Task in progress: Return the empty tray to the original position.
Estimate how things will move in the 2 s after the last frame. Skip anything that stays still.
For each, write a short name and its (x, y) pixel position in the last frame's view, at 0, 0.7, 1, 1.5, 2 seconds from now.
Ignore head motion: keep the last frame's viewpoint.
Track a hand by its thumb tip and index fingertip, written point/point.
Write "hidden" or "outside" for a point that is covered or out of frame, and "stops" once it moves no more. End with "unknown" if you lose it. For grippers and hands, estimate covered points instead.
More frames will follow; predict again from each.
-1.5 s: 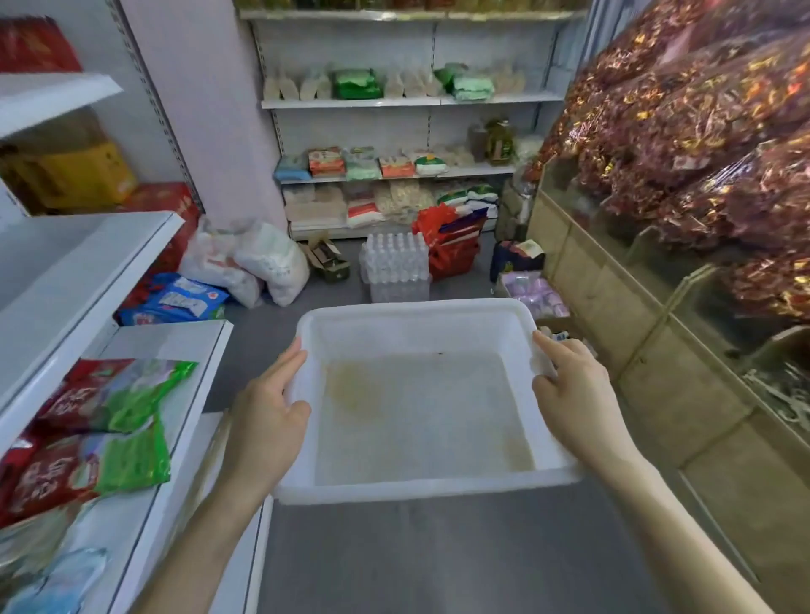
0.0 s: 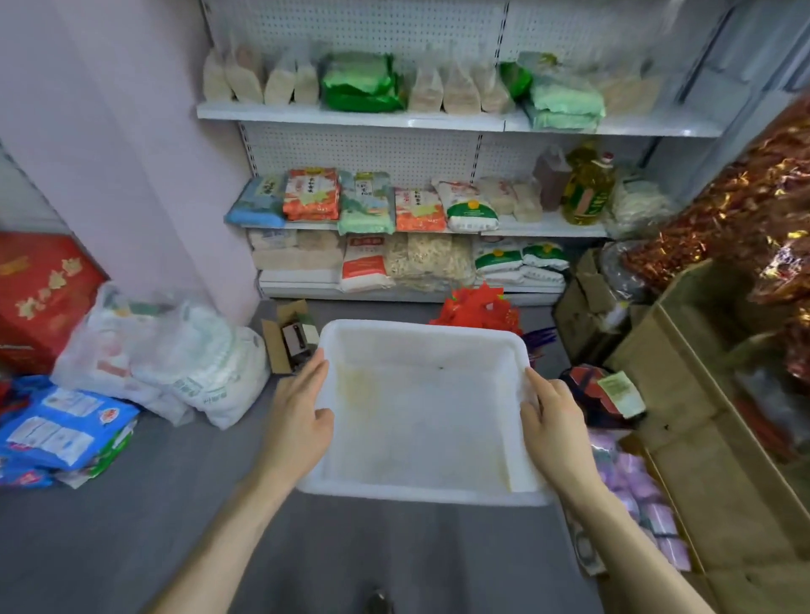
white plastic tray: (424, 411) (421, 327) (412, 343) (402, 362) (401, 364)
left hand: (313, 416)/(325, 364) (351, 343)/(355, 315) (352, 353)/(354, 327) (355, 367)/(357, 346) (357, 373)/(360, 352)
right hand: (531, 405)/(522, 373) (476, 318)/(466, 301) (463, 343)/(449, 320) (444, 366)/(442, 352) (444, 371)/(439, 352)

